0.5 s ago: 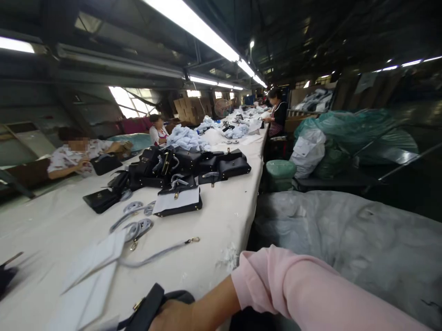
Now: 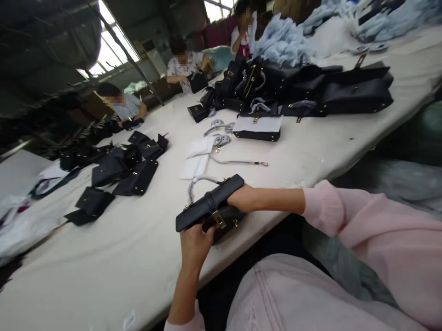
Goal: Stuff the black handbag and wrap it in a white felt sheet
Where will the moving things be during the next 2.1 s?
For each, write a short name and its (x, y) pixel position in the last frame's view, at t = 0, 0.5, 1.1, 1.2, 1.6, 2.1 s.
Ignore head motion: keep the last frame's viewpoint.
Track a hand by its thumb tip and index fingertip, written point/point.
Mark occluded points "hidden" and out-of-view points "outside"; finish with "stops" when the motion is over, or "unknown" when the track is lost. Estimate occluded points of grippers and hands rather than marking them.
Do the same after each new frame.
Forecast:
left hand: (214, 222)/(208, 216) (215, 224)/(209, 217) (219, 221)/(218, 218) (214, 216)/(215, 214) (209, 206)/(206, 205) (207, 213)/(201, 213)

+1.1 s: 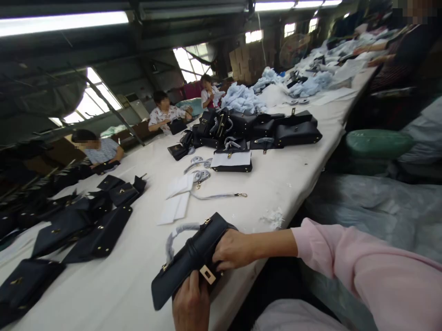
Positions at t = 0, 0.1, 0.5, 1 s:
black handbag with gold clasp: (195, 264) (194, 258) (192, 252) (191, 258)
left hand: (201, 276)/(201, 272) (195, 270)/(196, 266) (189, 258)/(186, 257) (187, 267)/(181, 269)
right hand: (219, 271)/(221, 262) (211, 257)/(215, 249) (200, 246)/(198, 231) (206, 244)/(207, 227)

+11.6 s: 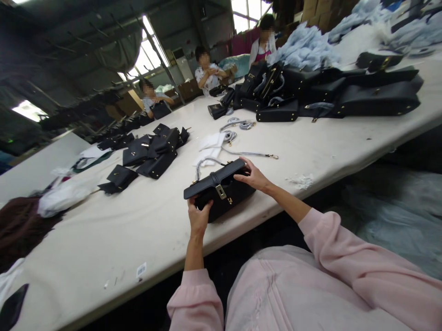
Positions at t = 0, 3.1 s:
coiled gray-wrapped shoulder strap: (228, 136) (217, 193)
left hand: (211, 200)/(199, 195) (226, 191)/(225, 184)
right hand: (235, 175)/(239, 157) (216, 190)/(222, 187)

